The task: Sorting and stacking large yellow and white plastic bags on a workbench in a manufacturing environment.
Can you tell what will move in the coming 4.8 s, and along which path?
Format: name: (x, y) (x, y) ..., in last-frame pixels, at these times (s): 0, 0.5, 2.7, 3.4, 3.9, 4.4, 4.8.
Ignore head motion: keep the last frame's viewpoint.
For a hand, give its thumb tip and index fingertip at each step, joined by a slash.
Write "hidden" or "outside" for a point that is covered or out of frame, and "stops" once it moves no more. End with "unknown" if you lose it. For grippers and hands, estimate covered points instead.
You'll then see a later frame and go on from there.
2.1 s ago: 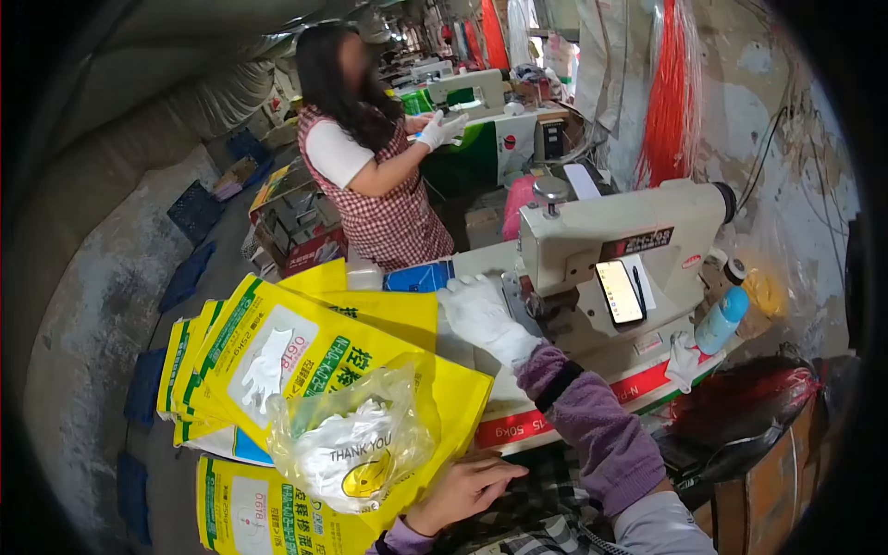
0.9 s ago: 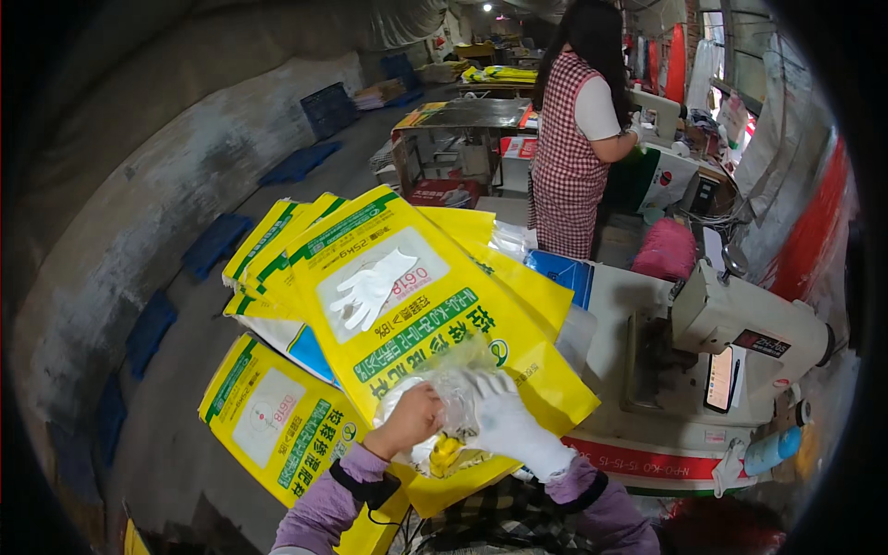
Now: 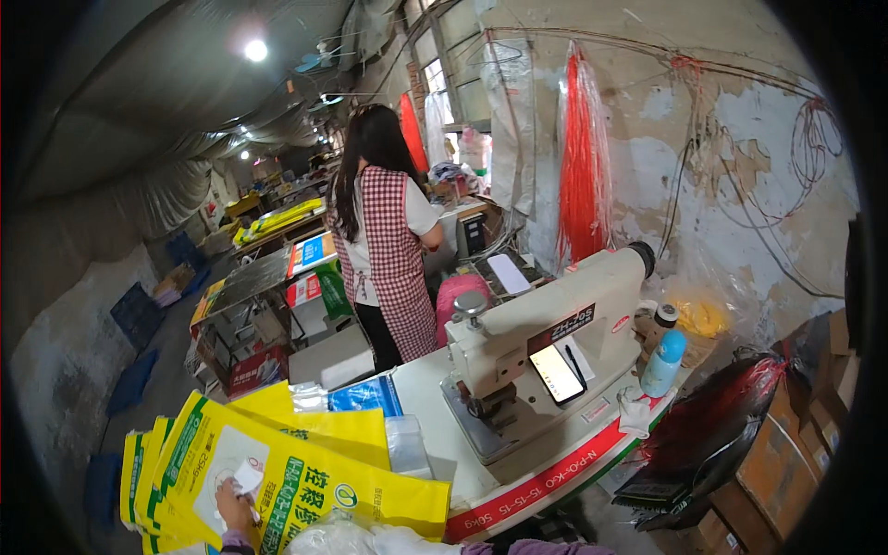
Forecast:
clear THANK YOU bag of white gloves: (340, 538) (363, 522) hidden (791, 490) hidden hidden hidden
loose white glove: (246, 481) (238, 503) (773, 429) (758, 434) (653, 483) (606, 491) (544, 498)
hinged wooden desk lid: (771, 465) (771, 465) hidden hidden (786, 477) (781, 469) (781, 469)
left hand: (246, 497)/(230, 476) (228, 498)/(224, 487) (773, 410)/(782, 402) (764, 425)/(769, 418) (651, 504)/(649, 499) (598, 531)/(583, 485) (537, 525)/(538, 513)
right hand: (366, 546)/(361, 535) (385, 547)/(373, 510) (796, 492)/(791, 491) unknown

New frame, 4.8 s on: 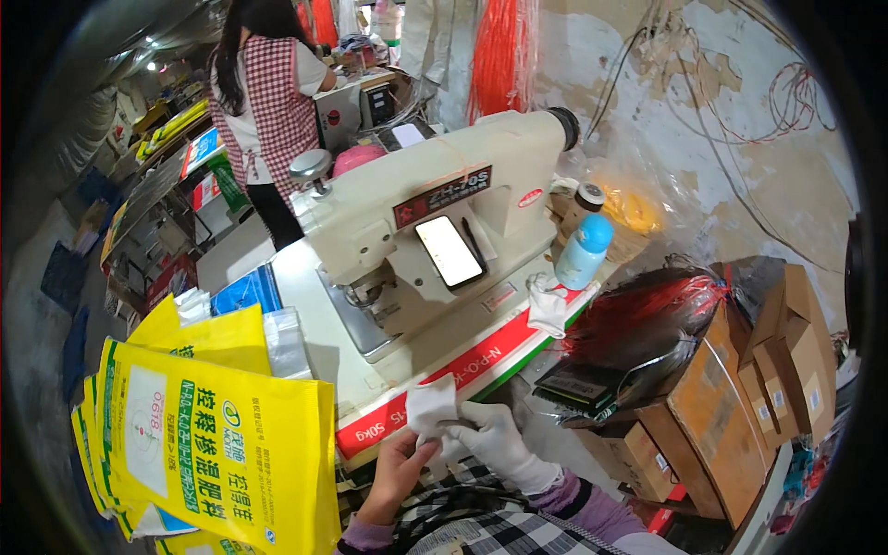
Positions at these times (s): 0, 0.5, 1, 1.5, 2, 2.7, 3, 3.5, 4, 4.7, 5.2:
loose white glove: (434, 412) (414, 423) (393, 415) (373, 432) (398, 426) (398, 433) (399, 434) (395, 435) (385, 433) (381, 408) (343, 407)
left hand: (435, 440)/(435, 425) (406, 433)/(413, 421) (394, 431)/(393, 417) (358, 435)/(374, 432) (373, 428)/(383, 434) (380, 434)/(391, 433) (383, 434)/(390, 430) (382, 438)/(388, 428) (374, 437)/(379, 425) (349, 383)/(375, 377) (284, 378)/(304, 349)
right hand: (448, 427)/(440, 415) (429, 420)/(418, 413) (412, 439)/(398, 423) (386, 442)/(380, 436) (414, 432)/(409, 425) (413, 435)/(411, 431) (416, 434)/(410, 429) (415, 437)/(402, 430) (404, 439)/(396, 429) (397, 429)/(388, 421) (417, 422)/(403, 419)

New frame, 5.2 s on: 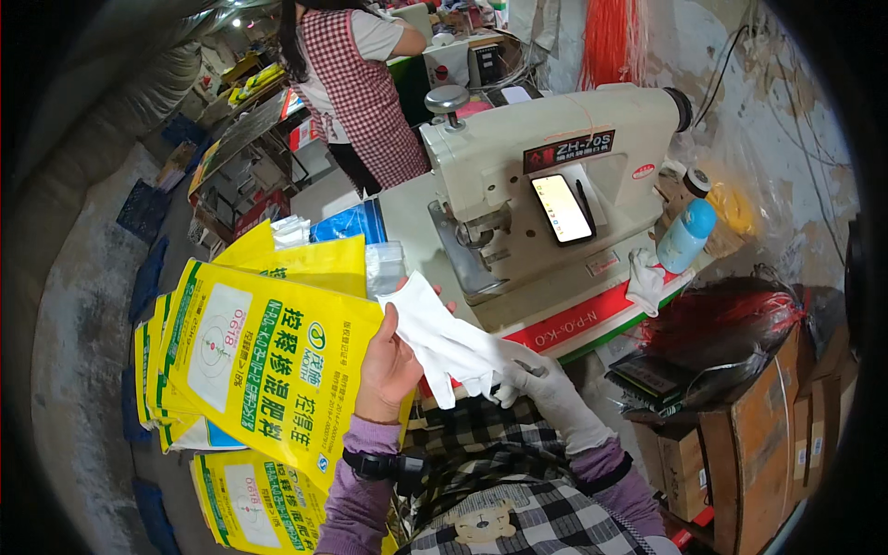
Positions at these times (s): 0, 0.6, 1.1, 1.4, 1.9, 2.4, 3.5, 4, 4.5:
loose white glove: (441, 340) (425, 335) (355, 262) (365, 222) (395, 225) stops
yellow fertilizer sack with white label: (277, 361) (277, 361) (277, 361) (277, 361) (277, 361) (277, 361) (287, 347) (287, 343) (275, 330)
left hand: (387, 303)/(412, 279) (364, 305)/(389, 279) (306, 249)/(323, 231) (327, 206)/(345, 196) (386, 285)/(381, 253) (377, 398)/(355, 365) (418, 429)/(399, 388) (421, 431)/(403, 390) (432, 292)/(398, 245)
right hand: (511, 368)/(496, 365) (515, 362)/(504, 376) (537, 356)/(525, 364) (561, 355)/(547, 361) (598, 364)/(586, 367) (544, 282)/(474, 270) (464, 233)/(417, 227) (405, 267)/(384, 235) (363, 272)/(352, 237)

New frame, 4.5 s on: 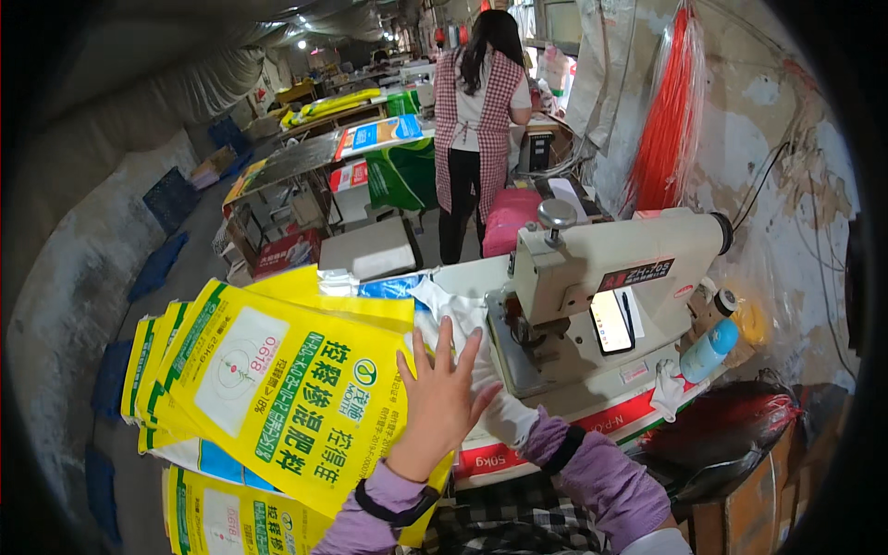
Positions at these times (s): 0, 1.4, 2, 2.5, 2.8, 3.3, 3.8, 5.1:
loose white glove: (447, 304) (447, 304) (441, 299) (429, 315) (634, 459) outside hidden hidden
yellow fertilizer sack with white label: (302, 393) (302, 393) (302, 393) (302, 393) hidden hidden hidden (324, 413)
left hand: (490, 385)/(469, 337) (424, 467)/(412, 437) (419, 467)/(409, 435) (411, 463)/(403, 432) (400, 451)/(396, 422) (366, 427)/(370, 401) (377, 481)/(378, 448) (376, 529)/(390, 533)
right hand: (426, 354)/(417, 316) (531, 254)/(477, 229) (441, 291)/(450, 282) (438, 309)/(439, 300) (650, 455)/(643, 442) outside outside (413, 514)/(401, 493)

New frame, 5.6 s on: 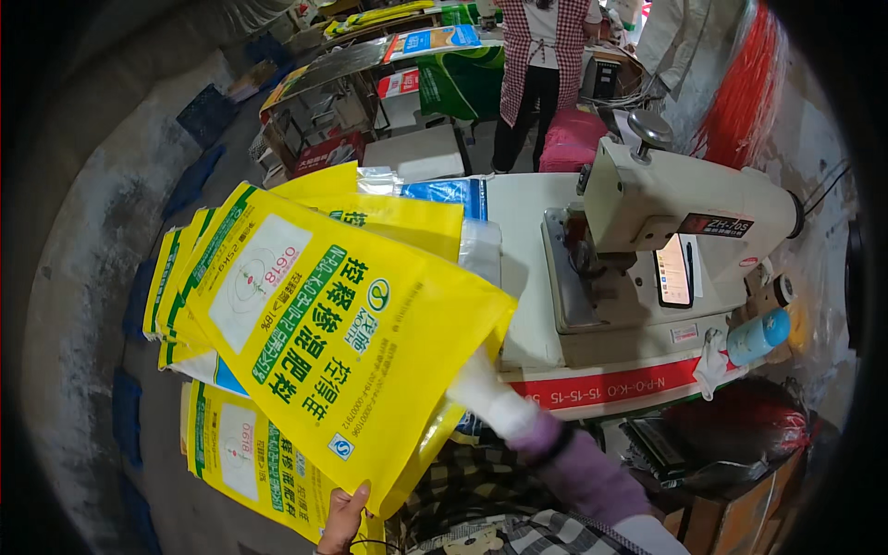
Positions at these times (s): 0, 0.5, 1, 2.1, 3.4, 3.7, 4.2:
yellow fertilizer sack with white label: (333, 333) (274, 359) (196, 489) (241, 465) stops
yellow fertilizer sack with clear liner: (405, 225) (405, 225) (405, 225) (320, 298) (317, 300) (317, 301) (315, 312)
left hand: (358, 485)/(367, 493) (389, 467)/(392, 454) outside/(327, 554) (461, 356)/(452, 360) (404, 355)/(407, 357) (406, 362)/(412, 362) (424, 398)/(418, 366)
right hand: (424, 371)/(420, 352) (492, 300)/(488, 272) (346, 424)/(326, 419) (541, 379)/(516, 366) (466, 371)/(473, 362) (432, 385)/(455, 362) (412, 388)/(427, 382)

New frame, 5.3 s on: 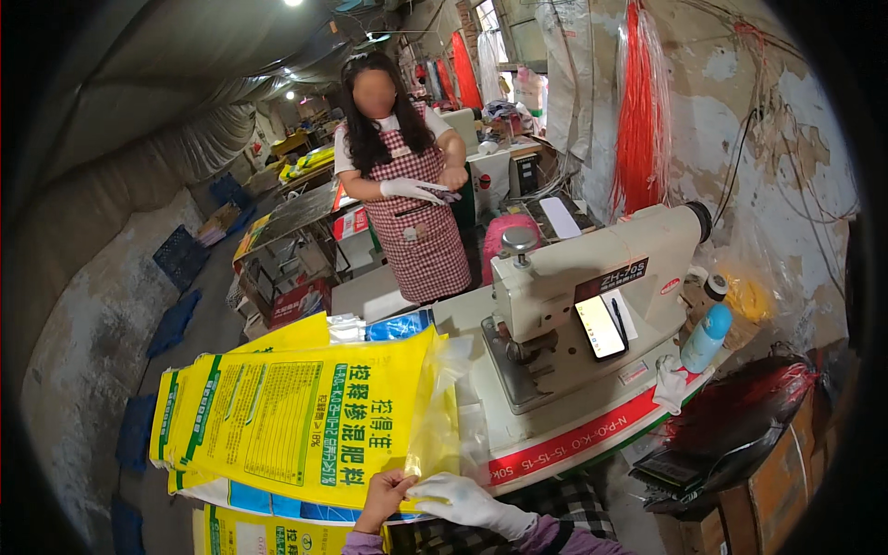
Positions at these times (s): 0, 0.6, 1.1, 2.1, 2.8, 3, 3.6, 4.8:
yellow fertilizer sack with clear liner: (316, 420) (314, 419) (316, 418) (310, 418) (306, 421) (296, 420) (309, 421) (308, 428)
left hand: (415, 479)/(416, 485) (424, 476)/(426, 481) (425, 477)/(430, 476) (423, 478)/(427, 477) (403, 367)/(420, 361) (410, 375)/(422, 365) (427, 410)/(432, 401) (453, 436)/(434, 409)
right hand: (422, 508)/(413, 492) (534, 321)/(459, 305) (516, 325)/(466, 321) (503, 327)/(452, 317) (436, 376)/(411, 351) (421, 409)/(403, 379) (452, 425)/(434, 403) (512, 406)/(476, 400)

